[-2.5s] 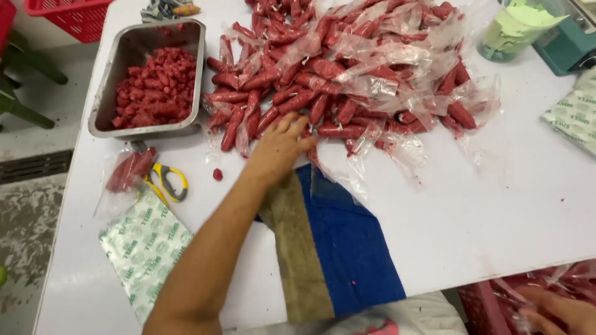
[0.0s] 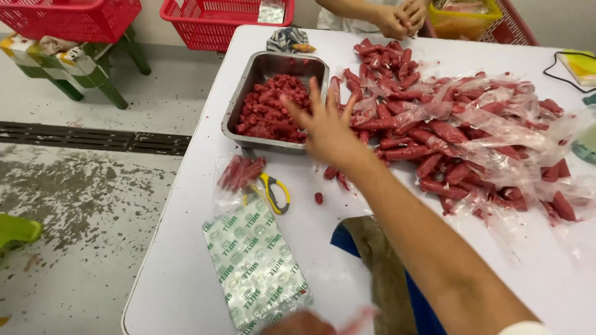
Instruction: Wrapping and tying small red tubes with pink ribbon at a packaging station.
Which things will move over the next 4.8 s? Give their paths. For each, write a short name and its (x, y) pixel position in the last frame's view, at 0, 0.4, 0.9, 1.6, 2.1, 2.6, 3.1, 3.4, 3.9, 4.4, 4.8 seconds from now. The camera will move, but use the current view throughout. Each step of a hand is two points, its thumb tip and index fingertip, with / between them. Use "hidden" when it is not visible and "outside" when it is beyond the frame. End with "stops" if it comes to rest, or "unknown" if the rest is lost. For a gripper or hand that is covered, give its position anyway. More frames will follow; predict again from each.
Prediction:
red sausage tube in clear wrapper: (349, 326) (339, 248) (442, 299) outside (464, 320) (442, 303) outside hidden hidden hidden hidden
red sausage tube in clear wrapper: (562, 206) (562, 206) (562, 206) (562, 206) (562, 206) (562, 206) (564, 199) outside outside outside (476, 310)
left hand: (340, 305)/(310, 323) (351, 258)/(359, 269) outside (475, 328)/(465, 322) outside/(454, 317) (448, 313)/(444, 301) (571, 236)/(564, 218) outside/(584, 225) outside outside outside
right hand: (321, 139)/(277, 91) (363, 271)/(353, 276) outside (482, 334)/outside (473, 329)/(460, 323) (433, 310)/(435, 294) outside outside outside/(528, 331) outside (478, 334)/(471, 333)

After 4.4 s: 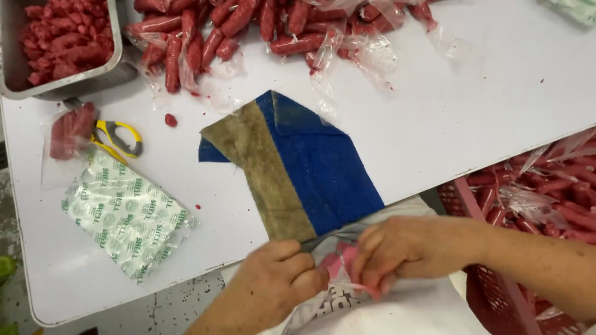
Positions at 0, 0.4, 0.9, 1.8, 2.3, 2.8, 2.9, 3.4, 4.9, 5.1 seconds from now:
red sausage tube in clear wrapper: (365, 284) (308, 173) (321, 202) hidden hidden hidden hidden hidden hidden hidden
red sausage tube in clear wrapper: hidden hidden hidden (386, 20) (373, 130) (331, 193) (334, 200) (304, 246) (374, 190) hidden
left hand: (320, 274)/(325, 278) (327, 209)/(322, 222) (336, 213)/(317, 201) (361, 59)/(374, 52) (379, 45)/(390, 52) (279, 240)/(318, 240) (312, 247)/(327, 263) (331, 230)/(338, 246) (351, 133)/(354, 136) (346, 69)/(368, 60)
right hand: (376, 282)/(375, 292) (332, 192)/(326, 193) (333, 203)/(323, 209) (522, 185)/(522, 155) (377, 98)/(356, 89) (332, 226)/(326, 225) (329, 244)/(322, 242) (323, 214)/(322, 209) (375, 173)/(370, 185) (493, 195)/(495, 166)

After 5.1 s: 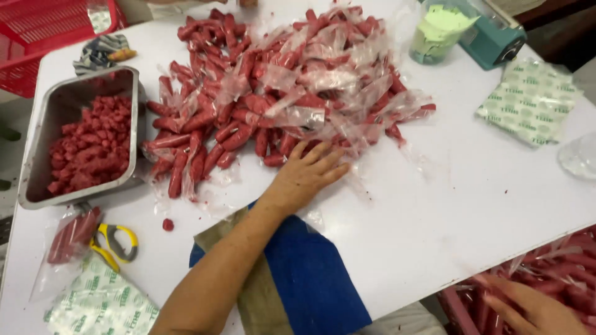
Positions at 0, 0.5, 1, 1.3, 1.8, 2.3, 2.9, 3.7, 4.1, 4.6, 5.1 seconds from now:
red sausage tube in clear wrapper: (321, 149) (337, 262) (325, 314) outside outside (294, 297) (308, 310) (519, 289) hidden hidden hidden
red sausage tube in clear wrapper: hidden hidden hidden hidden hidden hidden hidden (386, 137) (401, 250) (315, 309) (281, 304)
left hand: (328, 178)/(347, 171) (322, 204)/(327, 209) outside outside outside (312, 334)/(301, 321) (267, 308)/(235, 255) (401, 163)/(418, 158) (420, 215)/(419, 226) outside (313, 323)/outside
right hand: (481, 301)/(477, 269) (337, 224)/(326, 217) outside outside outside (293, 314)/(286, 304) (302, 296)/(291, 296) (511, 278)/(506, 253) (410, 239)/(391, 250) outside (307, 302)/(307, 302)

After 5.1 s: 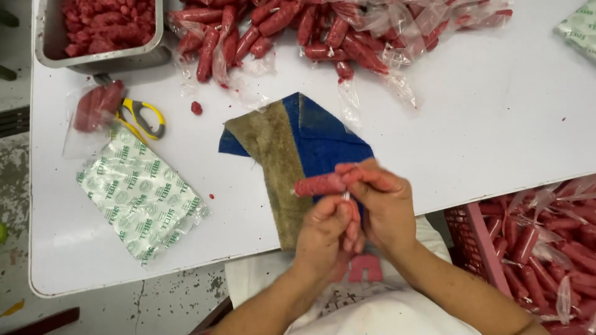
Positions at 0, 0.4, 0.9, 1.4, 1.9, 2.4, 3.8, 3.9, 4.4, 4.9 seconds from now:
red sausage tube in clear wrapper: (319, 185) (333, 202) (340, 180) (497, 212) hidden hidden hidden hidden hidden hidden
red sausage tube in clear wrapper: (488, 17) (488, 17) (488, 17) (488, 17) (548, 37) (363, 199) (328, 187) (332, 189) (504, 221) hidden
red sausage tube in clear wrapper: hidden hidden hidden hidden hidden (433, 47) (433, 47) (433, 47) (433, 47) (466, 57)
left hand: (350, 205)/(353, 224) (347, 221)/(334, 188) (333, 202)/(311, 174) (475, 105)/(473, 108) (556, 23)/(559, 27) (293, 212)/(318, 202) (357, 225)/(336, 207) (337, 203)/(312, 176) (453, 109)/(454, 114) (484, 43)/(480, 42)
right hand: (347, 184)/(348, 183) (338, 205)/(335, 212) (332, 186)/(342, 175) (489, 210)/(478, 200) (541, 77)/(536, 54) (373, 202)/(360, 207) (329, 197)/(325, 188) (329, 194)/(338, 180) (494, 222)/(484, 207) (500, 66)/(481, 47)

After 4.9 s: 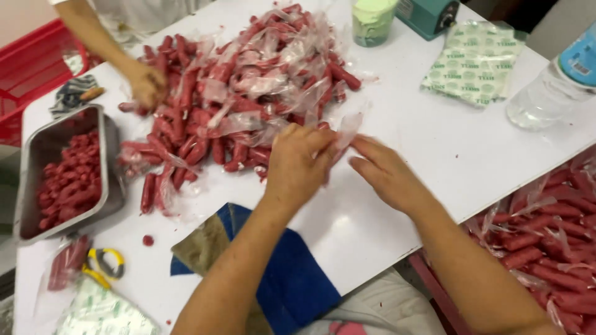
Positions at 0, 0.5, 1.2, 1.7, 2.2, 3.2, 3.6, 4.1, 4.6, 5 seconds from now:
red sausage tube in clear wrapper: (328, 154) outside outside (247, 320) (260, 286) hidden hidden hidden hidden hidden
red sausage tube in clear wrapper: (327, 149) (327, 149) (327, 149) (327, 149) (327, 149) (352, 169) (303, 238) (279, 289) (265, 295) outside
left hand: (333, 143)/(330, 143) outside outside (236, 317)/(233, 311) (285, 320)/(269, 303) (349, 177)/(349, 167) (290, 214)/(302, 207) (269, 249)/(287, 260) outside outside
right hand: (351, 157)/(336, 143) (283, 310)/(273, 293) outside (244, 321)/(244, 326) (257, 298)/(253, 291) (396, 187)/(384, 179) (299, 226)/(291, 236) (291, 277)/(281, 286) outside/(268, 333) outside

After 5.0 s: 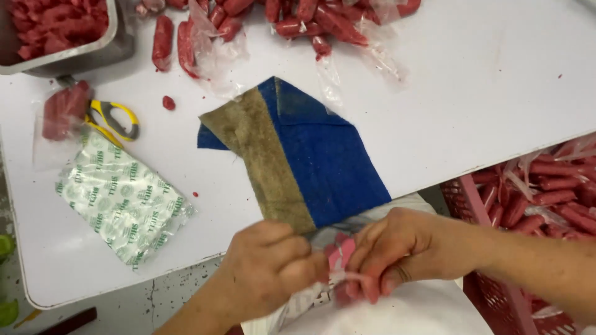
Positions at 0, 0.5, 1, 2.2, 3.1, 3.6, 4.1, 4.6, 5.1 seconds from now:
red sausage tube in clear wrapper: (352, 288) (300, 178) (307, 198) (477, 210) hidden hidden hidden hidden hidden
red sausage tube in clear wrapper: hidden hidden hidden (307, 84) (328, 168) (321, 185) (344, 272) (301, 172) (329, 190)
left hand: (325, 269)/(323, 262) (333, 198)/(333, 203) (331, 217)/(307, 190) (316, 99)/(319, 103) (314, 133)/(337, 159) (247, 233)/(265, 212) (324, 266)/(329, 264) (327, 190)/(328, 203) (347, 205)/(327, 187)
right hand: (381, 291)/(369, 298) (339, 186)/(334, 189) (321, 197)/(309, 206) (461, 202)/(442, 202) (328, 167)/(317, 175) (307, 218)/(309, 217) (359, 295)/(355, 299) (343, 185)/(336, 182) (334, 194)/(321, 191)

